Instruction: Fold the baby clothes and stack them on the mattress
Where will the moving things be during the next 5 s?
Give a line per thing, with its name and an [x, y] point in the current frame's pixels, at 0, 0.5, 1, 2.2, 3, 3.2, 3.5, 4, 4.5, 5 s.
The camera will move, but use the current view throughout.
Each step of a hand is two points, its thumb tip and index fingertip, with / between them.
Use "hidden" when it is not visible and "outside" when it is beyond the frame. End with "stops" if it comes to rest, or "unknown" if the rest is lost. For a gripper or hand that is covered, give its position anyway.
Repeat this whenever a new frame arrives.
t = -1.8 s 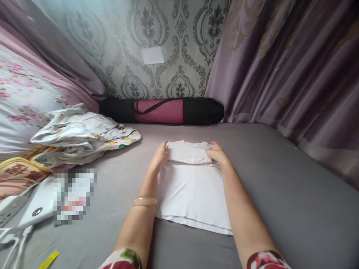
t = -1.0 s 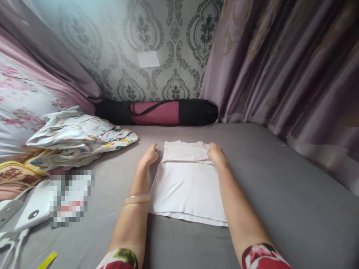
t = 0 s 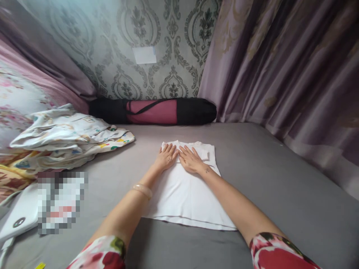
plain white baby shirt: [187, 185] [187, 185] [187, 185] [187, 185] [187, 185] [187, 185] [187, 184] [188, 168] [189, 158] [187, 156]
left hand: [177, 153]/[176, 147] [177, 152]/[171, 145] [176, 152]/[171, 145] [174, 178]/[174, 164] [142, 211]/[151, 195] [146, 222]/[156, 207] [140, 215]/[155, 210] [149, 179]/[151, 177] [159, 149]/[162, 150] [163, 144]/[164, 144]
right hand: [180, 158]/[177, 151] [185, 155]/[189, 146] [192, 153]/[197, 145] [202, 178]/[200, 164] [234, 235]/[220, 216] [238, 233]/[225, 222] [241, 224]/[222, 212] [233, 184]/[229, 182] [220, 151]/[218, 149] [216, 147]/[214, 147]

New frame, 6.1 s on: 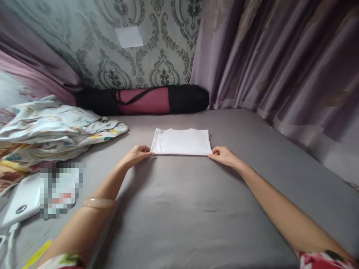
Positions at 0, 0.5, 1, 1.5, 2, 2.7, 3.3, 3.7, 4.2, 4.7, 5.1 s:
left hand: [156, 154]/[151, 156] [150, 152]/[148, 152] [178, 141]/[177, 133] [179, 141]/[177, 134] [173, 139]/[169, 133] [167, 139]/[162, 134] [164, 139]/[161, 133] [157, 146]/[155, 139] stops
right hand: [207, 156]/[212, 156] [210, 153]/[213, 155] [180, 142]/[179, 133] [180, 143]/[179, 134] [184, 141]/[186, 133] [196, 139]/[202, 132] [194, 136]/[199, 130] [191, 140]/[196, 133] [184, 139]/[188, 132] [177, 138]/[181, 130] [173, 140]/[177, 133]

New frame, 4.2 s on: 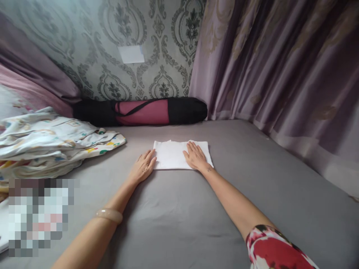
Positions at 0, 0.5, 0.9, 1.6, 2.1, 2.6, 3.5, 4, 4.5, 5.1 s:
plain white baby shirt: [181, 155] [181, 155] [181, 155] [181, 155] [181, 155] [181, 155] [181, 155] [182, 156] [184, 143] [184, 179]
left hand: [155, 158]/[154, 150] [155, 158]/[155, 151] [155, 158]/[155, 151] [155, 158]/[154, 151] [152, 156]/[152, 150] [146, 153]/[146, 148] [162, 145]/[162, 143] [161, 144]/[162, 143] [156, 130]/[157, 126] [149, 195]/[162, 194]
right hand: [184, 151]/[188, 143] [177, 150]/[180, 142] [172, 152]/[176, 144] [164, 151]/[169, 144] [157, 152]/[161, 144] [148, 153]/[153, 144] [198, 145]/[195, 142] [200, 145]/[198, 143] [211, 135]/[209, 132] [226, 188]/[213, 187]

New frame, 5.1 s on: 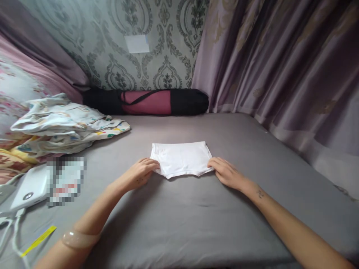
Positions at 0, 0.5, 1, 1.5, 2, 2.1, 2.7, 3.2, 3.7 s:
left hand: [151, 172]/[161, 171] [167, 164]/[168, 156] [165, 162]/[164, 152] [160, 160]/[161, 152] [157, 159]/[159, 151] [156, 160]/[158, 150] [148, 157]/[150, 149] [145, 153]/[147, 149] [158, 154]/[157, 146]
right hand: [219, 171]/[208, 170] [195, 154]/[194, 144] [194, 152]/[197, 144] [180, 156]/[183, 147] [167, 156]/[170, 146] unknown

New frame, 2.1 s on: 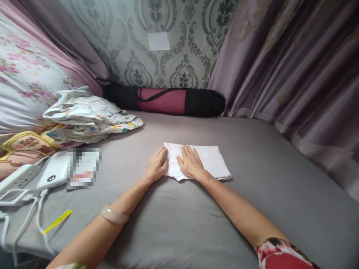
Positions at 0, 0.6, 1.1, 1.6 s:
left hand: [167, 159]/[169, 150] [159, 156]/[161, 148] [156, 151]/[159, 147] [170, 154]/[169, 146]

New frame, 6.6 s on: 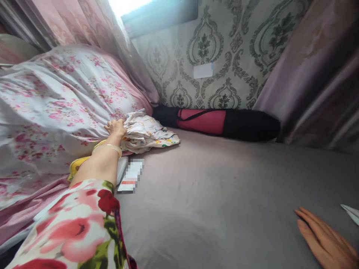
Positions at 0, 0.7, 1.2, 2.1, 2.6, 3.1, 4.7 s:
lion-print baby shirt: [140, 123] [160, 111] [208, 166] [236, 206] [232, 205] [231, 190] [231, 157]
left hand: [128, 129]/[126, 126] [155, 88]/[155, 90] [204, 80]/[208, 79] [267, 175]/[261, 180] [224, 195]/[220, 186] [212, 152]/[207, 155] unknown
right hand: [299, 226]/[295, 205] [293, 226]/[293, 211] [280, 174]/[266, 163] [266, 184]/[259, 177] [259, 174]/[258, 175] [290, 178]/[276, 169] [311, 139]/[304, 139]

